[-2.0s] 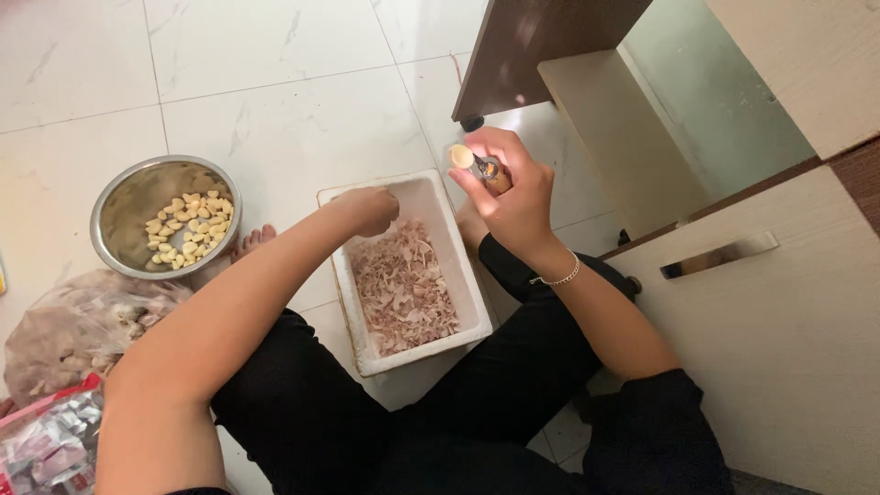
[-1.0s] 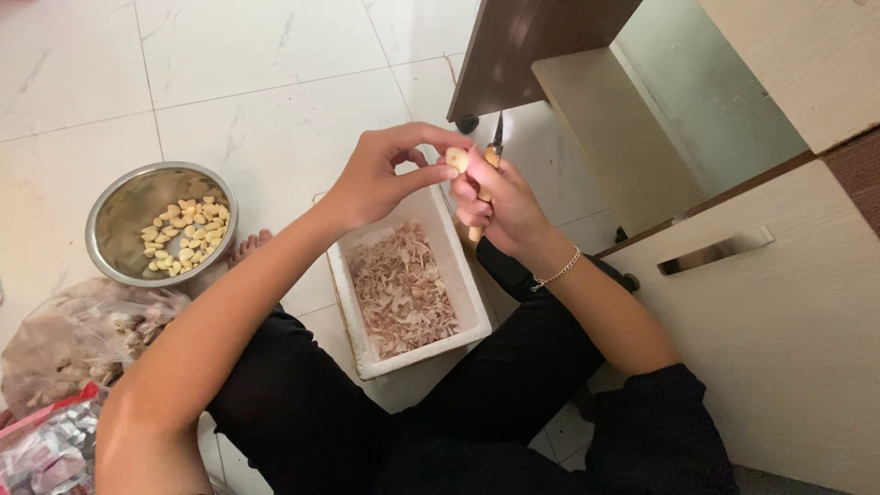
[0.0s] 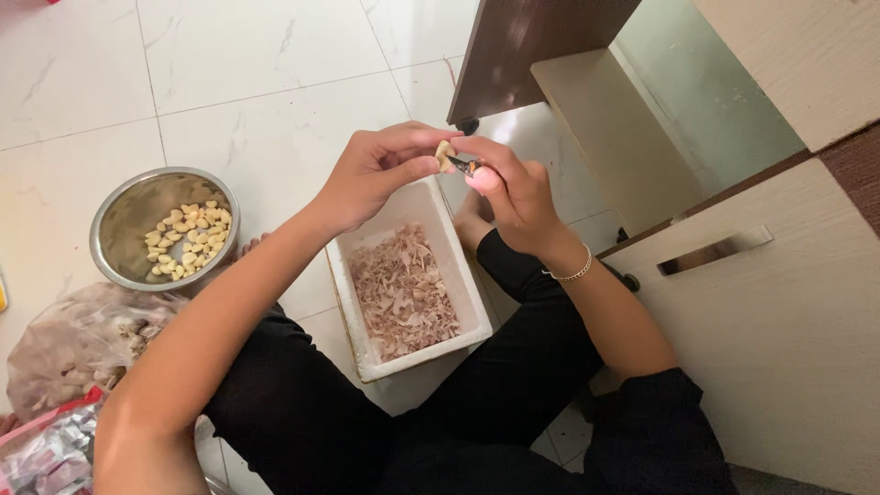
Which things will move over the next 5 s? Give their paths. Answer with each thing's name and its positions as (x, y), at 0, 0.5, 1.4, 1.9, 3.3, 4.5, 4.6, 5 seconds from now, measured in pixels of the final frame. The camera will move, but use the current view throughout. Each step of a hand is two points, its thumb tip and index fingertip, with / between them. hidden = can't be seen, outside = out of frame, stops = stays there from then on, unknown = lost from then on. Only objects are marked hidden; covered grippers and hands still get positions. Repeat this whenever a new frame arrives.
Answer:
small wooden-handled knife: (470, 168) (465, 172) (461, 168) (459, 166) (448, 154) hidden hidden hidden
left hand: (439, 162)/(456, 135) (439, 167)/(455, 139) (437, 160)/(450, 137) (437, 158)/(449, 137) (429, 145)/(441, 126) (423, 158)/(432, 129) (427, 161)/(435, 137) (435, 176)/(442, 149)
right hand: (478, 171)/(455, 140) (473, 169)/(445, 141) (477, 169)/(441, 148) (472, 160)/(444, 136) (463, 154)/(434, 132) (421, 272)/(407, 263) (425, 269)/(419, 263) (410, 267)/(410, 253)

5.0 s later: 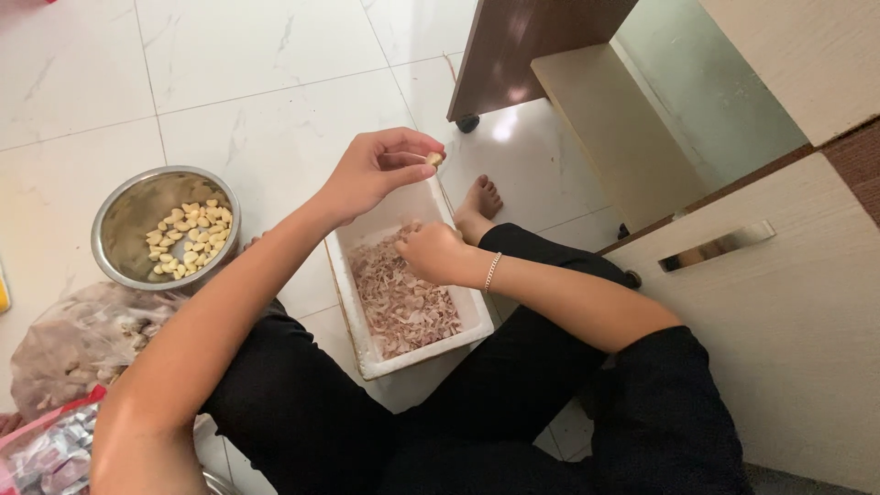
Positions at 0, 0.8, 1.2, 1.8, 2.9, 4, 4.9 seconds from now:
small wooden-handled knife: hidden (476, 156) (468, 164) (468, 163) (456, 160) (480, 142) hidden
left hand: (434, 173)/(441, 146) (437, 163)/(440, 132) (440, 168)/(438, 137) (440, 168)/(436, 137) (435, 163)/(435, 134) (427, 147)/(436, 123) (432, 170)/(446, 151)
right hand: (411, 265)/(410, 251) (477, 164)/(461, 140) (469, 171)/(450, 145) (469, 170)/(450, 142) (462, 166)/(438, 145) (486, 148)/(463, 126) (432, 282)/(426, 283)

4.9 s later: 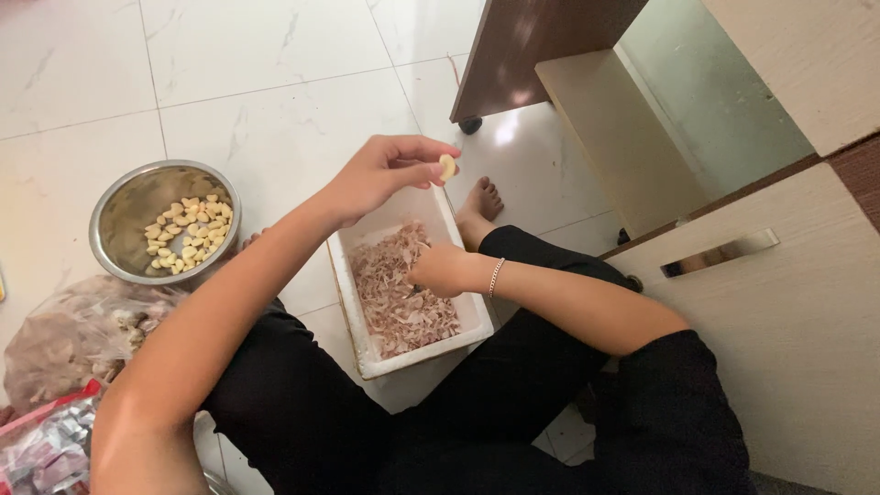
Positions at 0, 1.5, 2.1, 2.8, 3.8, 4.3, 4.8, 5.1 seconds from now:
pale garlic clove: (447, 166) (451, 168) (452, 162) (444, 142) (440, 139) (436, 135) (439, 140) (450, 150)
small wooden-handled knife: hidden (494, 177) (488, 186) (466, 167) (465, 161) (460, 158) (463, 154) (470, 145)
left hand: (441, 171)/(455, 152) (456, 189)/(459, 159) (458, 177)/(468, 154) (441, 144)/(464, 133) (440, 140)/(461, 128) (435, 138)/(452, 125) (432, 143)/(449, 130) (447, 154)/(464, 142)
right hand: (433, 282)/(427, 283) (466, 182)/(469, 158) (462, 173)/(467, 166) (472, 170)/(455, 148) (475, 170)/(457, 146) (467, 164)/(450, 142) (467, 163)/(454, 131) (480, 155)/(463, 129)

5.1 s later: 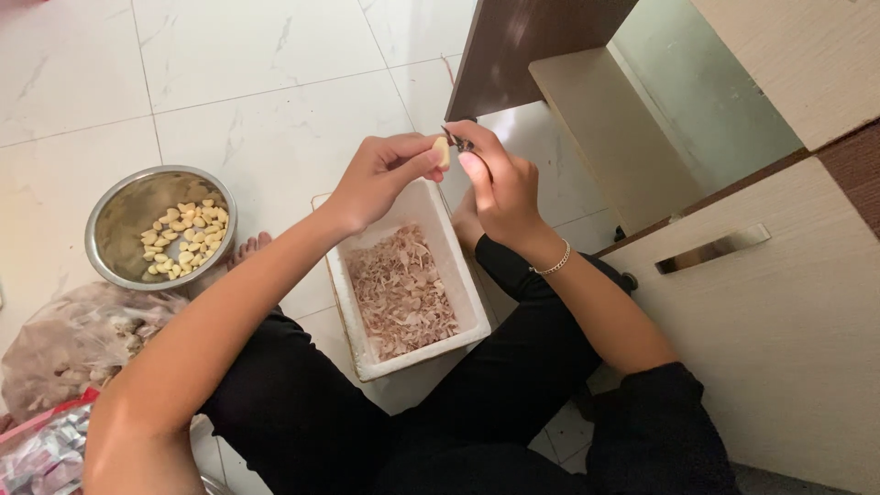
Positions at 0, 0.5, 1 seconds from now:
left hand: (439, 155)/(456, 143) (426, 143)/(445, 120) (434, 151)/(438, 174)

